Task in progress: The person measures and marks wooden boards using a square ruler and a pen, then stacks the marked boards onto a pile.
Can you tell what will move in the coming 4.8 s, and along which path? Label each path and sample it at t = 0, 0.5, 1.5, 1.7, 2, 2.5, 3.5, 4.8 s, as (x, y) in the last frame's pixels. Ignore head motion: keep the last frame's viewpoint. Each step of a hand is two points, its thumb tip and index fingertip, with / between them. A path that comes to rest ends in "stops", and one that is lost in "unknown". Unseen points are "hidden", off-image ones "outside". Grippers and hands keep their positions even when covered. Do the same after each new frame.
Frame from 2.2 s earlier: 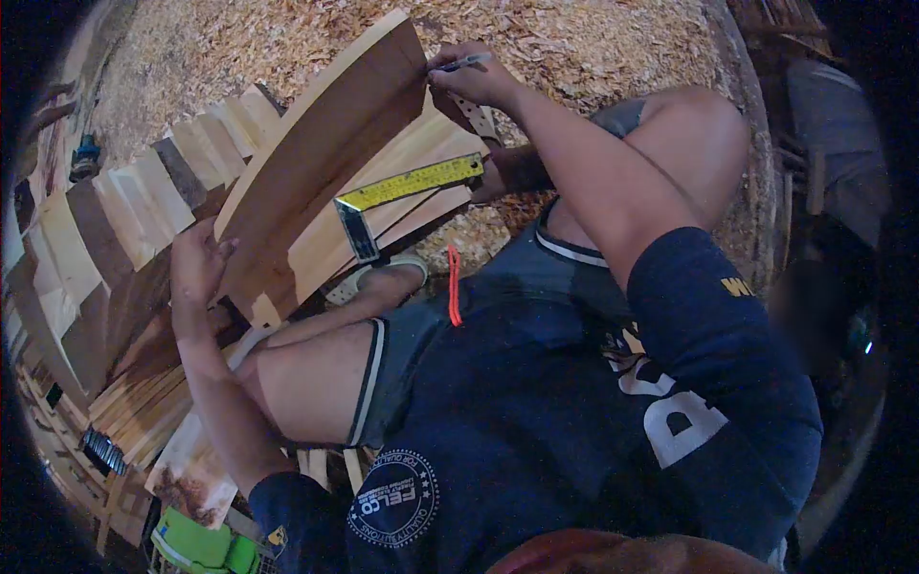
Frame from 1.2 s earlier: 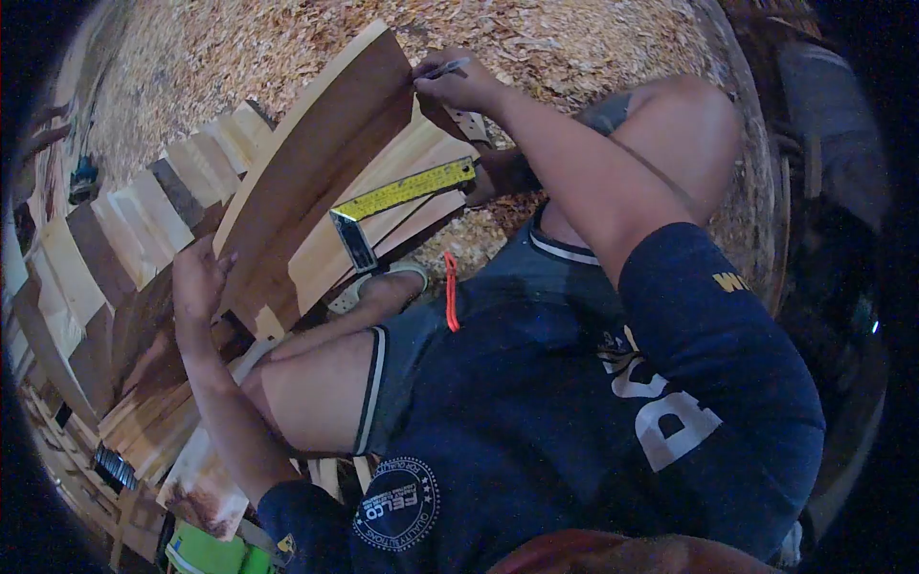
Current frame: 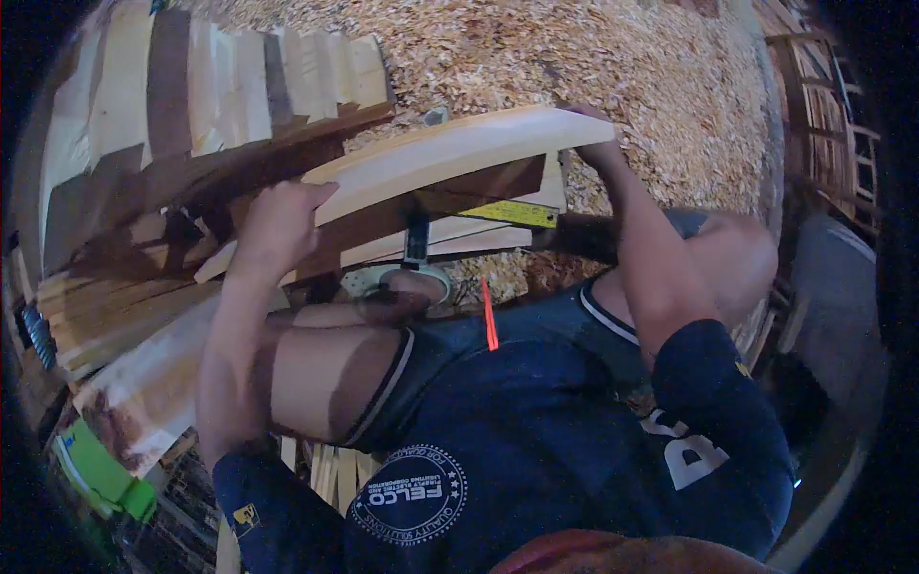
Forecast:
curved wooden template board: (409, 165) (374, 178) (424, 163) (422, 163) (429, 167) (394, 171) (322, 216) (414, 151)
pen: hidden hidden (575, 122) (576, 129) (579, 138) (590, 129) hidden (594, 134)
left hand: (306, 217)/(332, 188) (303, 227)/(325, 192) (299, 183)/(312, 147) (301, 179)/(310, 146) (310, 187)/(317, 156) (307, 184)/(311, 158) (240, 209)/(242, 192) (244, 210)/(241, 193)

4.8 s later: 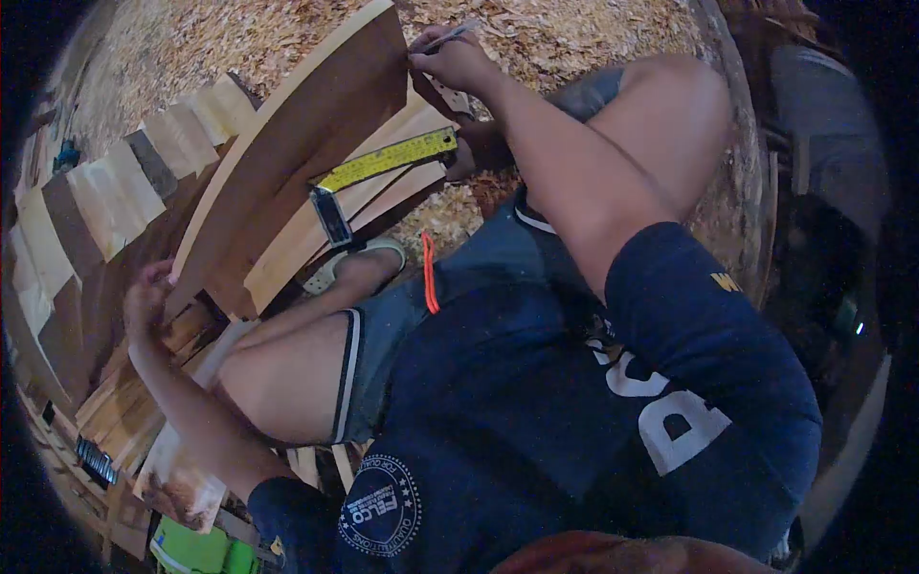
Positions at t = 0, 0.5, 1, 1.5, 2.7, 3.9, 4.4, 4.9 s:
curved wooden template board: (290, 151) (289, 149) (288, 146) (289, 148) (262, 165) hidden hidden hidden
pen: (445, 37) (441, 41) (438, 41) (437, 43) (429, 27) hidden outside outside
left hand: (173, 279)/(168, 267) (170, 280)/(168, 264) (173, 280)/(171, 267) (171, 281)/(170, 268) (185, 271)/(163, 255) (52, 430)/(49, 406) (224, 267)/(215, 252) (331, 206)/(297, 191)
right hand: (409, 60)/(414, 53) (412, 63)/(414, 56) (411, 63)/(414, 57) (409, 64)/(412, 60) (375, 37)/(372, 28) unknown

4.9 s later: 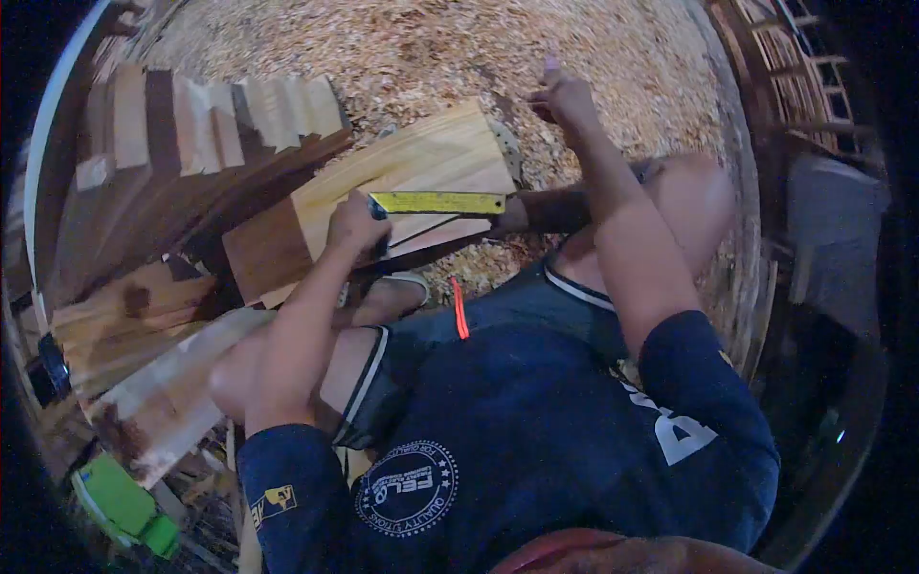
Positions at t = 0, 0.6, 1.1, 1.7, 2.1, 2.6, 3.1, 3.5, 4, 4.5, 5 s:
yellow try square with dark handle: (421, 202) (440, 145) (466, 138) (469, 138) stops
pen: (550, 69) (546, 103) (536, 113) (522, 124) (517, 125) (511, 133) (485, 75) (519, 150) (517, 150) (512, 131) (550, 144)
left hand: (389, 223)/(360, 201) (415, 121)/(407, 101) (437, 116)/(431, 94) stops
right hand: (534, 68)/(534, 83) (529, 83)/(522, 109) (504, 107)/(497, 114) (493, 125)/(489, 122) (492, 125)/(487, 124) (491, 134)/(491, 131) (469, 93)/(473, 92) (497, 151)/(496, 146) (506, 163)/(506, 163) (489, 128)/(486, 122) (523, 156)/(521, 148)

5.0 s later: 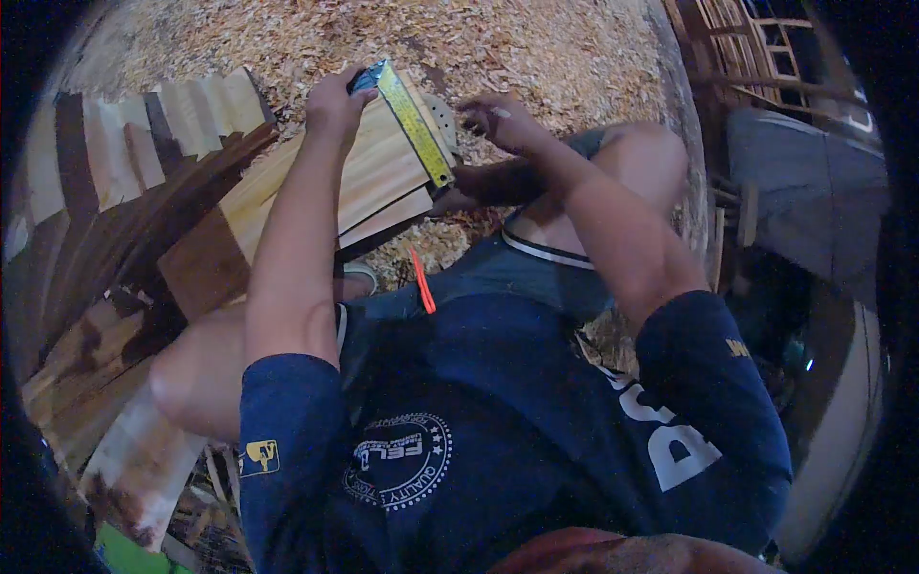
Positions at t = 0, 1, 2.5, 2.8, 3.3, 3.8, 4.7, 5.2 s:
yellow try square with dark handle: (408, 112) (417, 26) hidden (380, 66) (389, 104) (336, 149) (391, 152) (391, 152)
pen: (491, 113) hidden hidden hidden (405, 150) (383, 176) (485, 115) (460, 123)
yellowish wooden board: (309, 189) (277, 209) (164, 458) (157, 437) (149, 461) stops
left hand: (374, 90)/(361, 68) (301, 189)/(269, 151) (169, 457)/(173, 468) (161, 430)/(161, 440) (87, 376)/(71, 377) (322, 154)/(313, 124) (358, 129)/(354, 104) (363, 132)/(360, 105)
right hand: (463, 129)/(459, 120) (424, 63)/(429, 59) (386, 98)/(405, 107) (382, 112)/(404, 111) (392, 153)/(417, 131) (369, 200)/(374, 161) (453, 105)/(449, 117) (431, 121)/(422, 119)

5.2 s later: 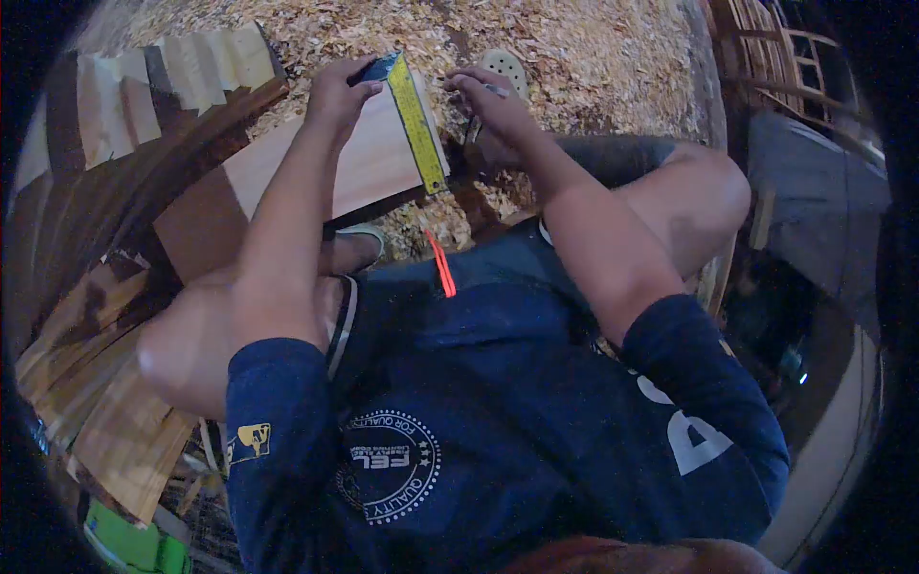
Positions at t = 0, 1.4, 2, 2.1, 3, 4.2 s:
yellow try square with dark handle: (411, 112) hidden (410, 112) (412, 112) (409, 122) (440, 90)
pen: (488, 86) (474, 158) (442, 48) (445, 44) (481, 143) (437, 129)
right hand: (457, 81)/(447, 78) (453, 171)/(457, 174) (421, 58)/(427, 68) (417, 52)/(420, 60) (456, 153)/(465, 161) (423, 138)/(450, 134)

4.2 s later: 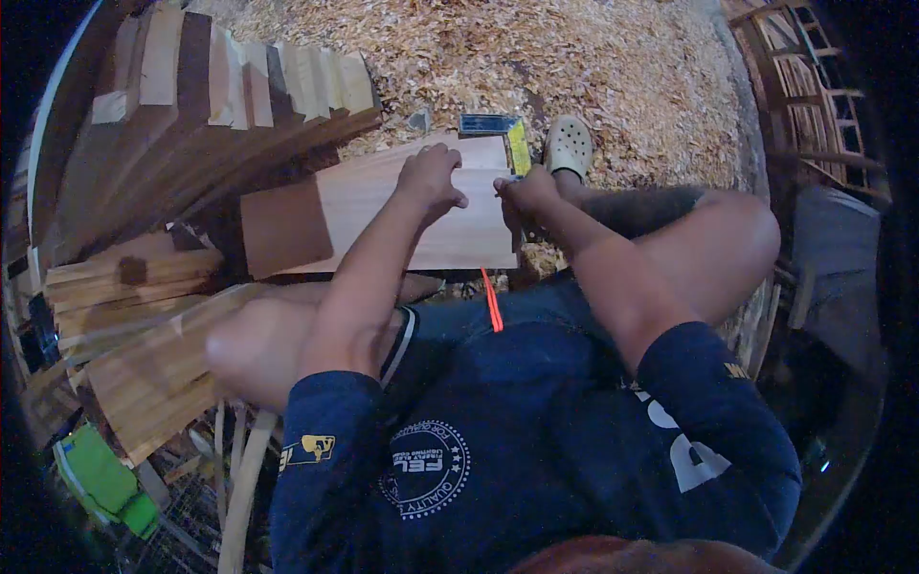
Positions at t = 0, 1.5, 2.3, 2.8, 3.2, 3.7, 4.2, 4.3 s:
curved wooden template board: hidden hidden hidden hidden hidden hidden (131, 130) (219, 137)
yellow try square with dark handle: (517, 145) (592, 76) (550, 64) (407, 196) (425, 205) stops
pen: (510, 181) hidden (543, 156) (440, 168) (438, 66) hidden (555, 9) (598, 77)
pale pinkish wooden board: (376, 212) (245, 213) (358, 207) (340, 228) stops
left hand: (462, 204)/(453, 167) (88, 357)/(88, 314) (278, 298)/(285, 290) (189, 246)/(187, 236) (207, 233)/(200, 226) (158, 203)/(157, 198) (55, 293)/(65, 242) (95, 262)/(109, 231)
right hand: (497, 187)/(520, 187) (553, 80)/(529, 97) (521, 91)/(534, 103) (434, 200)/(438, 198) (413, 49)/(416, 59) unknown

